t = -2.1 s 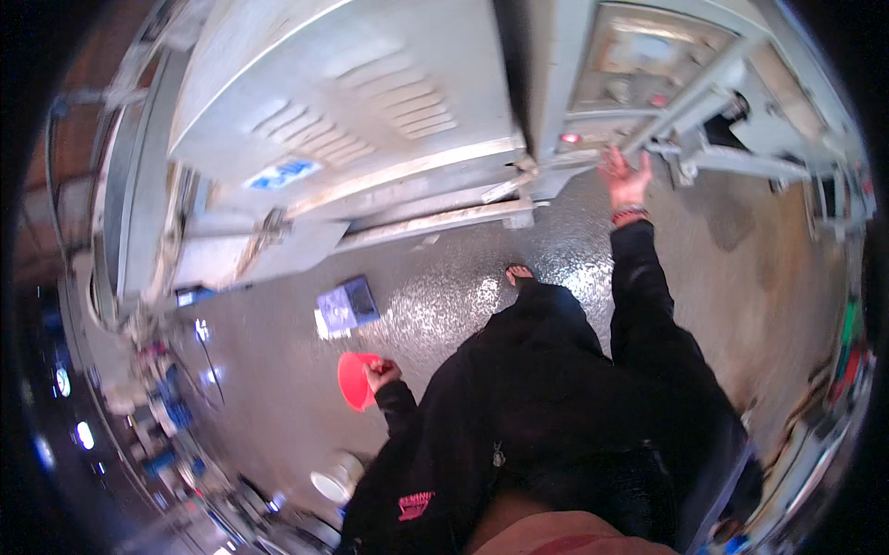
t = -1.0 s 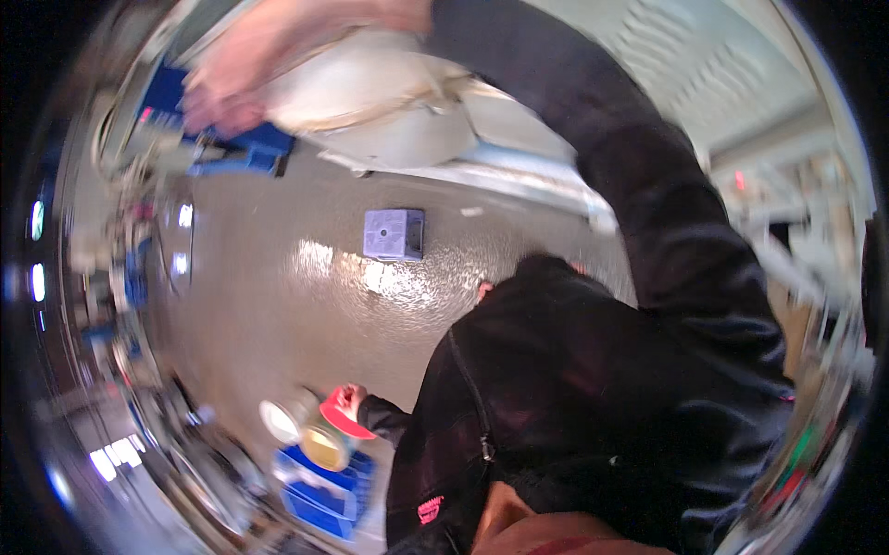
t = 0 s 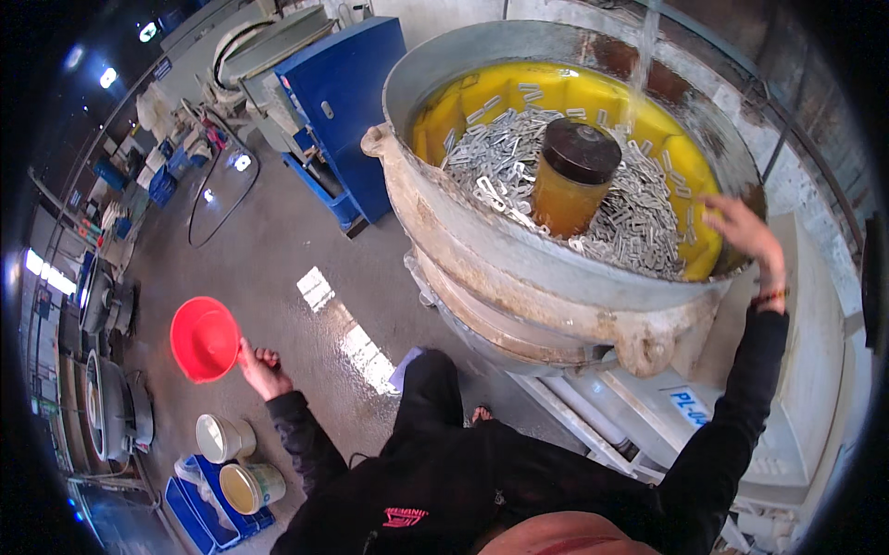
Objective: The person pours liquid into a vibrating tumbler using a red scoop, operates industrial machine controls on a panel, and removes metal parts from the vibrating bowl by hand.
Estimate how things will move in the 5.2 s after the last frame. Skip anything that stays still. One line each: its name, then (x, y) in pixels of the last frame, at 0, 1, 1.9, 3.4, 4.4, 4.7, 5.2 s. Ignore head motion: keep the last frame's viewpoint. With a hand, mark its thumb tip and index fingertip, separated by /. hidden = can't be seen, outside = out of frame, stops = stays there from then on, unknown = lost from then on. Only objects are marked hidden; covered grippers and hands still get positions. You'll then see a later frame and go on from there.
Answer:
red plastic scoop: (206, 340) outside (626, 94) (626, 109) (620, 107) (627, 103) (619, 75)
left hand: (242, 340)/(246, 346) (346, 27)/(356, 47) (610, 96)/(615, 98) (609, 97)/(615, 101) (606, 92)/(606, 95) (604, 87)/(610, 88) (596, 66)/(624, 53)
right hand: (705, 215)/(701, 199) (752, 269)/(766, 270) (743, 264)/(755, 262) (749, 252)/(751, 259) (750, 246)/(751, 252) (746, 240)/(748, 248) (749, 254)/(753, 263)

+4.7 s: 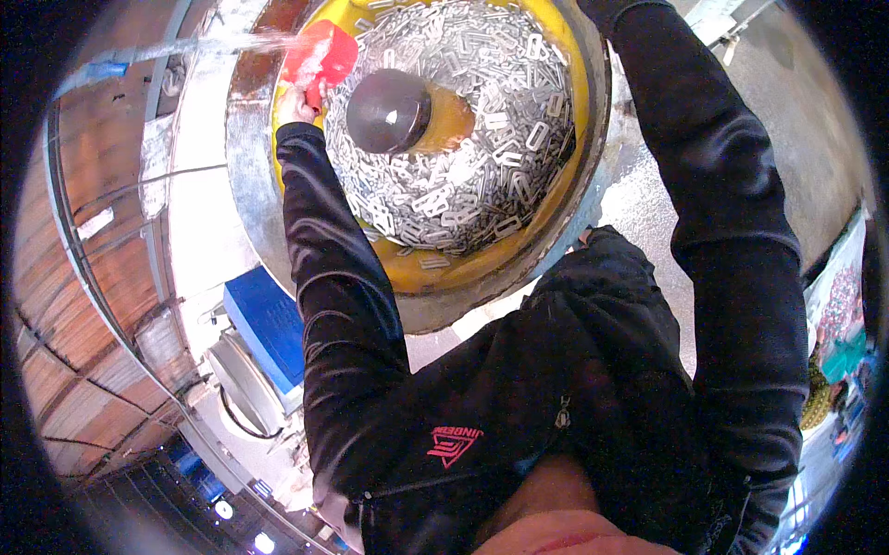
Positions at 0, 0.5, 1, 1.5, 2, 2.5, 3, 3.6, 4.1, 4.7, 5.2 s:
red plastic scoop: (321, 54) (291, 72) (322, 68) (300, 60) (277, 154) (297, 72) (320, 41) (293, 79) (309, 47) (311, 77) (290, 171)
left hand: (303, 81)/(303, 74) (282, 98)/(263, 69) (302, 79)/(309, 71) (283, 105)/(287, 91) (261, 166)/(236, 138) (275, 75)/(279, 64) (298, 66)/(303, 57) (289, 103)/(266, 73) (294, 68)/(300, 65) (304, 91)/(301, 85) (275, 183)/(254, 146)

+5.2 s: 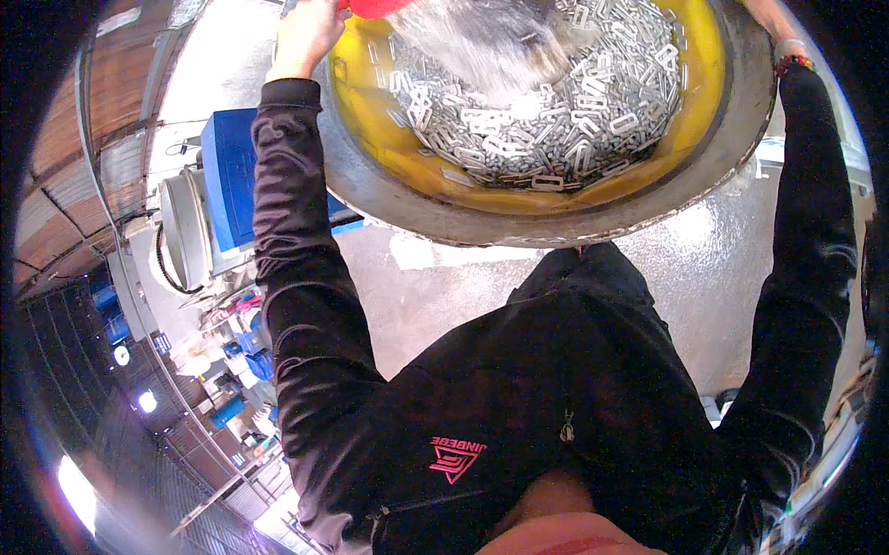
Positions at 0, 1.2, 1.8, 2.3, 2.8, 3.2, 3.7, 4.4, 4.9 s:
red plastic scoop: (375, 6) hidden hidden (479, 374) (339, 270) (381, 305) (338, 303) (338, 33) outside
left hand: (348, 11)/outside outside (262, 331)/(255, 325) (477, 374)/(475, 375) (353, 274)/(358, 279) (383, 300)/(385, 300) (350, 298)/(355, 300) (335, 68)/(298, 43) outside

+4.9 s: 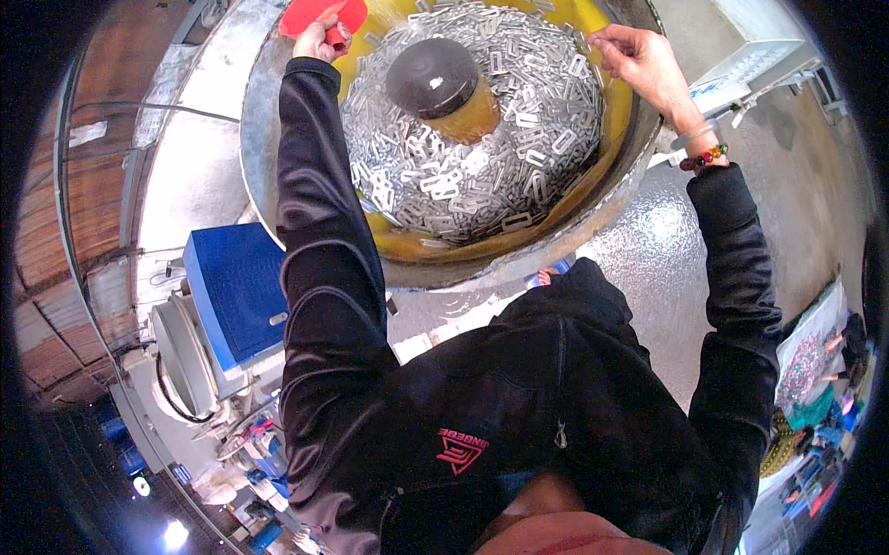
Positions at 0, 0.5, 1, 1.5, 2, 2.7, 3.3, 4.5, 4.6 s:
red plastic scoop: (324, 17) (359, 2) (358, 22) (362, 10) (362, 2) (328, 25) hidden (351, 27) (364, 3)
left hand: (335, 16)/(335, 18) (366, 8)/(363, 10) (343, 49)/(328, 13) (347, 16)/(350, 19) (346, 18)/(350, 18) (329, 42)/(327, 28) (360, 8)/(361, 6) outside outside
right hand: (604, 44)/(597, 43) (606, 49)/(603, 45) (603, 44)/(597, 44) (587, 56)/(583, 56) (594, 53)/(591, 55) (588, 45)/(584, 42) (615, 37)/(607, 39) (613, 40)/(602, 40) (608, 41)/(598, 43)

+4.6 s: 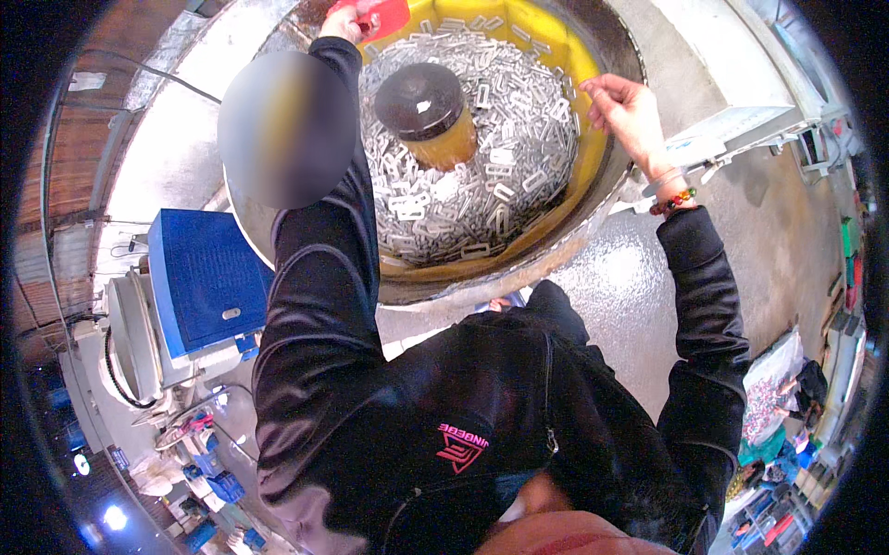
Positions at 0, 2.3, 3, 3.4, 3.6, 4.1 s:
red plastic scoop: (372, 15) (452, 456) (345, 377) (346, 427) (343, 405) (331, 385)
left hand: outside (462, 451)/(458, 448) (354, 378)/(365, 381) (343, 408)/(347, 407) (339, 393)/(339, 394) (332, 373)/(330, 369)
right hand: (591, 90)/(581, 91) (527, 89)/(507, 75) (579, 59)/(570, 38) outside unknown

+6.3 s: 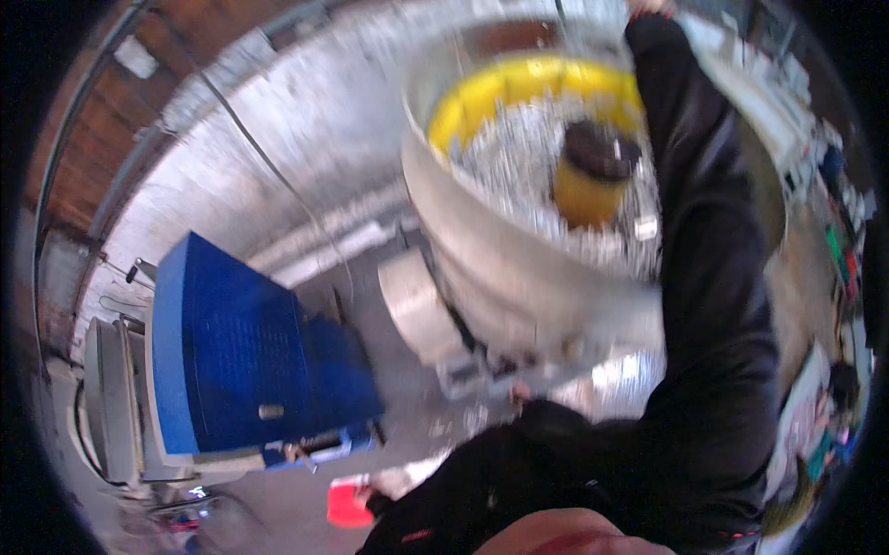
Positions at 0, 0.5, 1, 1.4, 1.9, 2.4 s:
red plastic scoop: (349, 505) (389, 404) (649, 465) (708, 554) outside outside
left hand: (349, 476)/(354, 483) (403, 398)/(401, 405) (633, 461)/(626, 457) (693, 551)/(698, 542) (717, 545)/(710, 538) (749, 533)/(748, 527)
right hand: outside (810, 328)/(809, 325) outside outside outside/(695, 553) outside

